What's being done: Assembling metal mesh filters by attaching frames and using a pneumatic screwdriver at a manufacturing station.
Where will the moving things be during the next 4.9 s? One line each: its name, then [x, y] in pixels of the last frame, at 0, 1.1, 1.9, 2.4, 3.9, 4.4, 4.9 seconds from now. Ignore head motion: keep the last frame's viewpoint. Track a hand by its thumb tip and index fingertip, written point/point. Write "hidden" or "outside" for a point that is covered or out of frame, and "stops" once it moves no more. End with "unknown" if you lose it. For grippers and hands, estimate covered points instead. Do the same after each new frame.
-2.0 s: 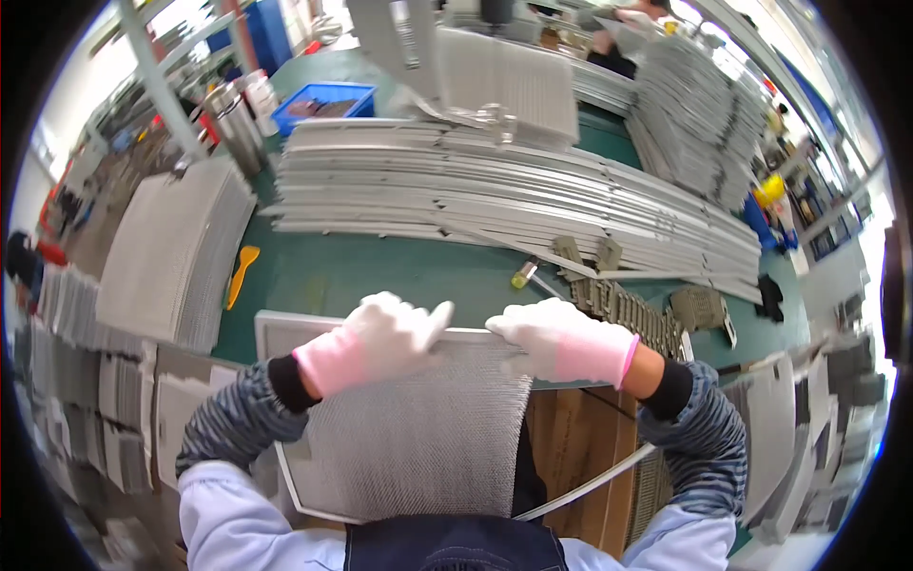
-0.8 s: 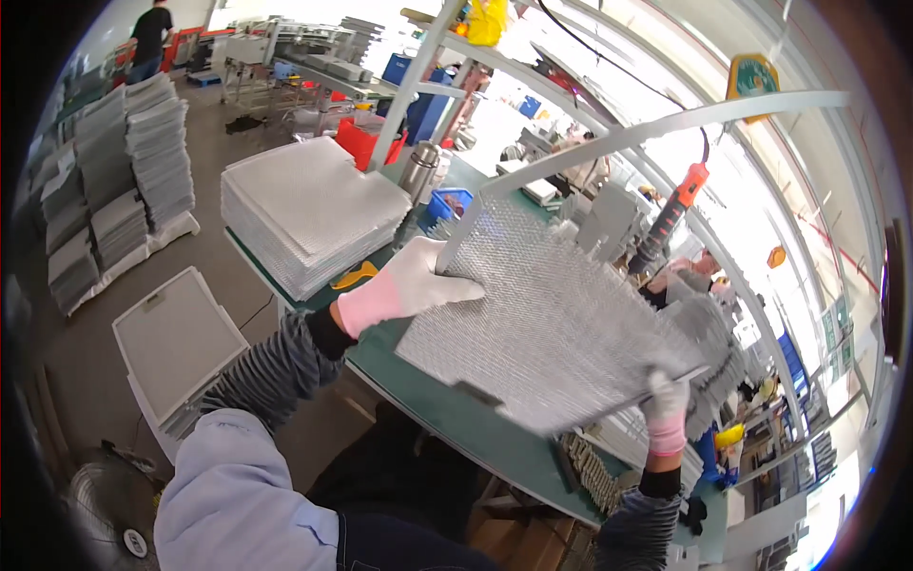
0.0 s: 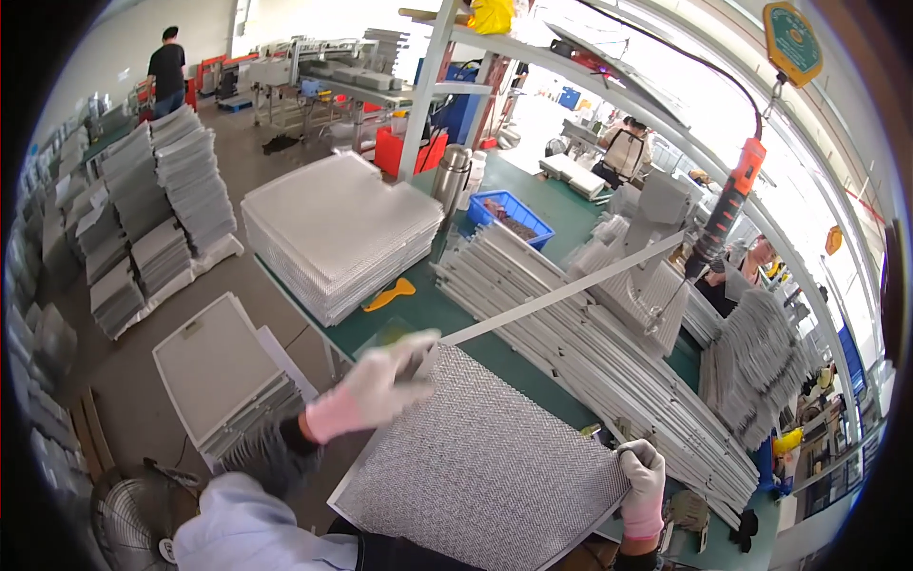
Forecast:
metal mesh filter with aluminium frame: [478, 460] [581, 383] [538, 407] [471, 497] [466, 481] [402, 432] [616, 386]
left hand: [433, 388]/[435, 331] [528, 305]/[517, 308] [543, 292]/[531, 285] [569, 464]/[568, 448] [549, 455]/[558, 436] [424, 351]/[420, 337] [572, 365]/[537, 358]
right hand: [624, 455]/[618, 455] [771, 451]/[776, 421] [701, 484]/[694, 464] [607, 467]/[606, 439] [577, 450]/[567, 425] [463, 544]/[473, 505] [679, 421]/[697, 401]

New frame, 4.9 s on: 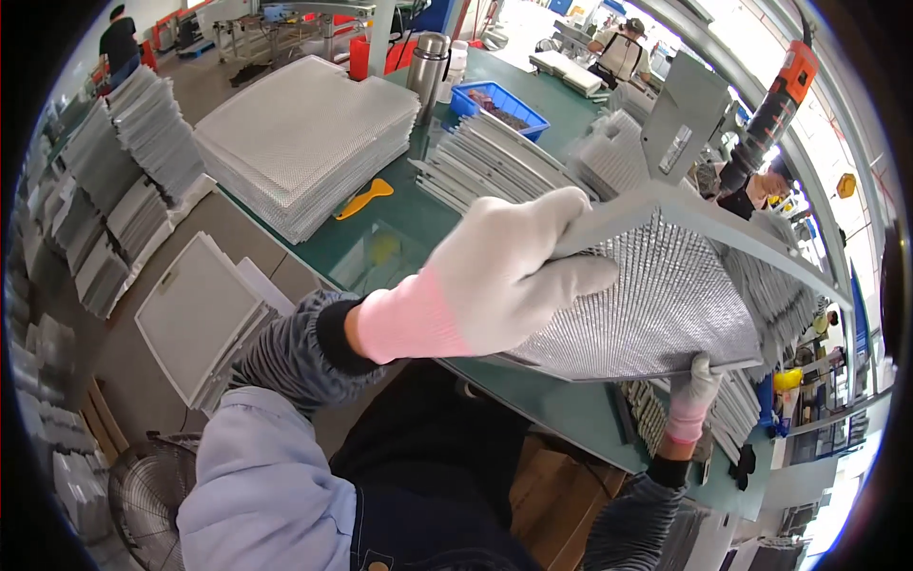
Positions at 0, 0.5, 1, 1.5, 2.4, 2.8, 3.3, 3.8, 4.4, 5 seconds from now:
metal mesh filter with aluminium frame: [642, 297] [505, 375] [495, 423] [523, 430] [529, 443] [481, 428] [505, 371] [563, 238] [512, 182] [542, 180]
small hammer with yellow tip: [619, 407] [619, 407] [619, 407] [619, 407] [619, 407] [619, 407] [619, 407] [619, 407] [619, 407] [618, 346]
left hand: [602, 271]/[555, 260] [410, 302]/[406, 287] [416, 330]/[468, 305] [553, 389]/[590, 371] [565, 407]/[554, 393] [530, 403]/[550, 349] [370, 374]/[360, 386] [506, 93]/[491, 56] [630, 258]/[652, 200] [645, 260]/[652, 234]
right hand: [702, 343]/[720, 322] [673, 359]/[663, 352] [714, 414]/[692, 344] [682, 376]/[668, 338] [630, 441]/[670, 417] [615, 398]/[622, 393] [658, 346]/[639, 332] [697, 297]/[690, 313] [640, 295]/[628, 283] [604, 322]/[603, 308]

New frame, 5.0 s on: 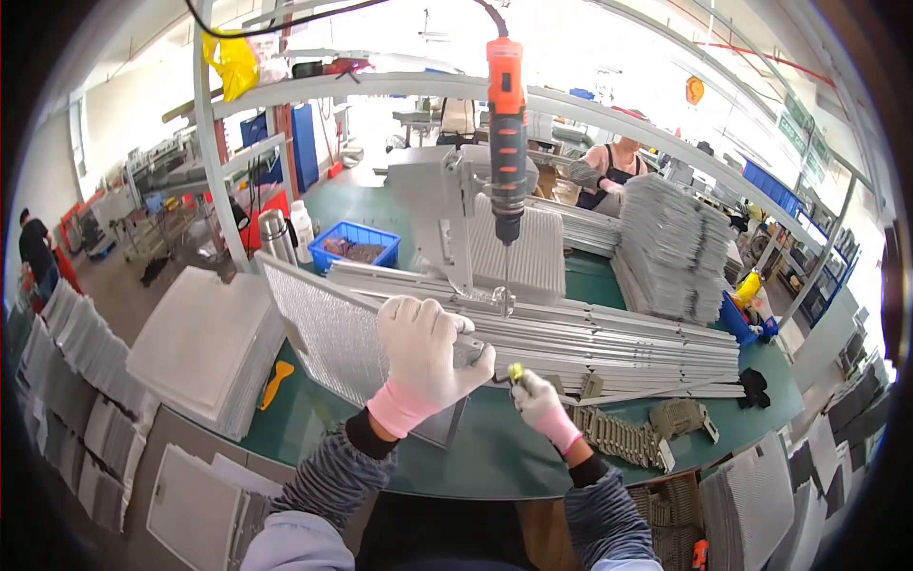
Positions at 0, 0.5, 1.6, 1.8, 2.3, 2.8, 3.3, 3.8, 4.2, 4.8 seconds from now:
metal mesh filter with aluminium frame: [357, 343] [364, 336] [351, 338] [355, 340] [349, 335] [338, 340] [343, 333] stops
small hammer with yellow tip: [534, 404] [543, 387] [543, 276] [537, 311] [537, 445] stops
orange power screwdriver with grey screw feeder: [478, 178] [478, 178] [478, 178] [478, 178] [478, 178] [469, 185] [485, 111] [450, 140] [454, 144] [438, 172]
left hand: [480, 348]/[467, 330] [479, 358]/[465, 305] [468, 355]/[448, 280] [475, 353]/[456, 277] [490, 360]/[483, 313] [479, 356]/[460, 336] [476, 347]/[464, 304] [486, 350]/[475, 328] [490, 344]/[481, 331] [493, 356]/[490, 326]
right hand: [513, 389]/[508, 378] [555, 363]/[535, 368] [512, 282]/[500, 272] [511, 325]/[492, 313] [527, 427]/[534, 426] [446, 109]/[463, 116] outside outside outside [462, 36]/[452, 50]

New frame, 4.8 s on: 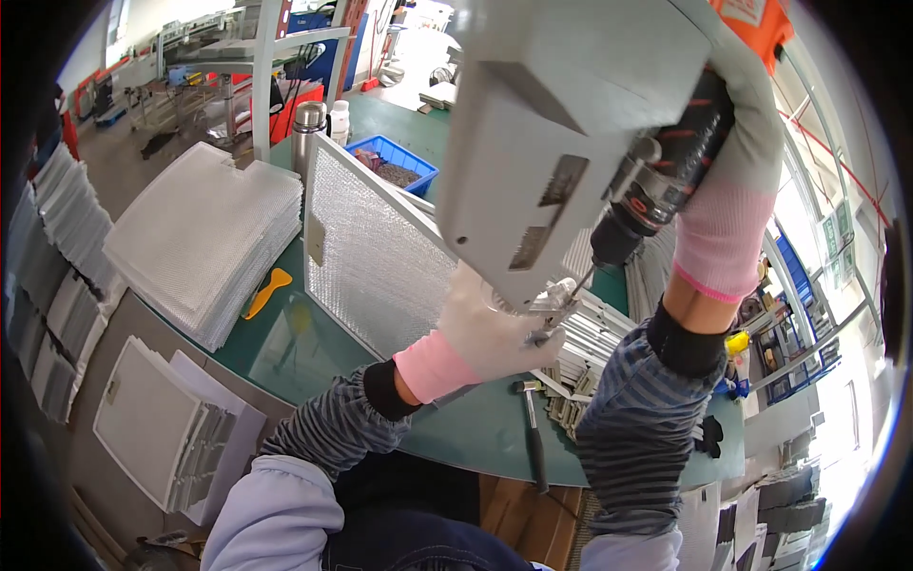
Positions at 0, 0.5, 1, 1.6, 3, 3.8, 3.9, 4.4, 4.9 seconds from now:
metal mesh filter with aluminium frame: [388, 264] [377, 260] [383, 253] [387, 257] [467, 422] [448, 456] [446, 458] [422, 458] [444, 448]
orange power screwdriver with grey screw feeder: [628, 143] [632, 135] [711, 195] [726, 230] [649, 206] [539, 312] [514, 314] [559, 347] [518, 298]
left hand: [545, 335]/[554, 304] [545, 338]/[545, 311] [551, 353]/[522, 336] [553, 365]/[524, 345] [456, 401]/[457, 370] [461, 430]/[475, 410] [454, 432]/[467, 411] [447, 422]/[463, 406] [429, 406]/[421, 370]
right hand: [730, 52]/[689, 44] [714, 91]/[690, 69] [658, 100]/[650, 83] [681, 105]/[676, 78] [695, 170]/[684, 158] [585, 277]/[566, 252] [547, 285]/[542, 257] [535, 310]/[519, 271] [543, 267]/[525, 243]

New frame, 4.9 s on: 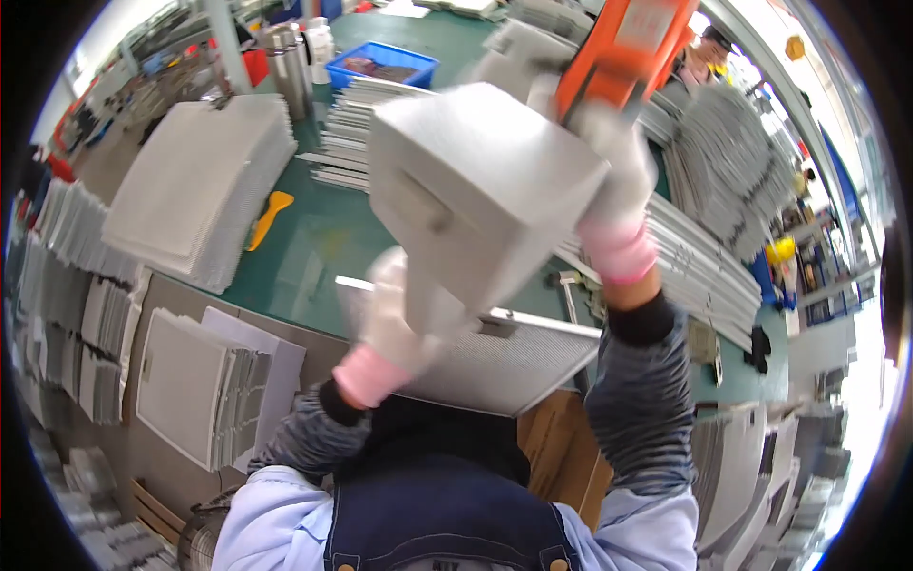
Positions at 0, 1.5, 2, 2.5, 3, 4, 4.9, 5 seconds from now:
metal mesh filter with aluminium frame: [471, 357] [476, 280] [475, 265] [478, 278] [425, 361] [428, 347] [429, 344] [418, 346]
orange power screwdriver with grey screw feeder: [535, 157] [546, 49] stops
orange plastic scraper: [270, 218] [270, 218] [270, 218] [270, 218] [270, 218] [305, 227] [365, 277] [370, 282]
left hand: [450, 307]/[437, 265] [332, 209]/[372, 157] [306, 256]/[300, 238] [337, 261]/[349, 251] [334, 305]/[348, 293] [303, 239]/[297, 234] [357, 292]/[365, 272] [358, 292]/[366, 272]
right hand: [559, 107]/[531, 84] [509, 344]/[506, 338] [733, 402]/[730, 270] [688, 381]/[687, 324] [524, 455]/[499, 440] [484, 279]/[489, 256] [524, 309]/[526, 284] [516, 329]/[524, 302]

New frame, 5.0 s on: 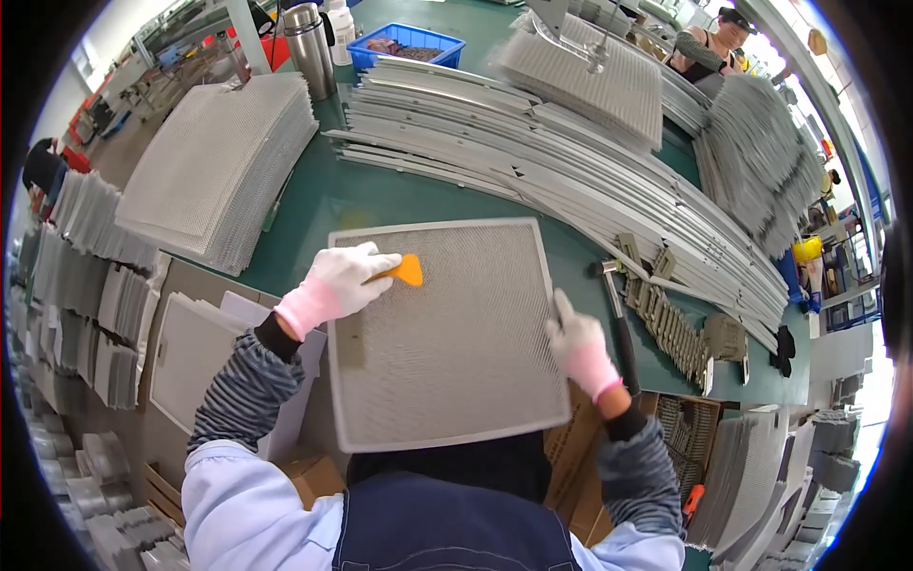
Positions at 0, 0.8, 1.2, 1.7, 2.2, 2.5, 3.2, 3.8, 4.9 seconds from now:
metal mesh filter with aluminium frame: [445, 337] [427, 339] [425, 338] [431, 323] [572, 209] [603, 240] [176, 245] [187, 370] [187, 370]
orange plastic scraper: [395, 270] [482, 238] [513, 294] [304, 198] [300, 209] stops
unframed metal mesh sheet: [203, 157] [203, 157] [203, 157] [203, 157] [203, 157] [203, 157] [203, 157] [203, 157] [180, 168]
left hand: [383, 280]/[392, 259] [468, 252]/[474, 246] [504, 306]/[513, 294] [298, 214]/[305, 192] [338, 217]/[341, 194] [456, 215]/[464, 192] [144, 385]/[150, 367] [151, 393]/[140, 393] [296, 92]/[278, 83]
right hand: [546, 321]/[555, 293] [528, 296]/[542, 271] [530, 295]/[543, 270] [536, 323]/[564, 283] [616, 381]/[619, 366] [626, 367]/[626, 353] [457, 373]/[454, 283] [542, 286]/[540, 262] [592, 100]/[586, 93]

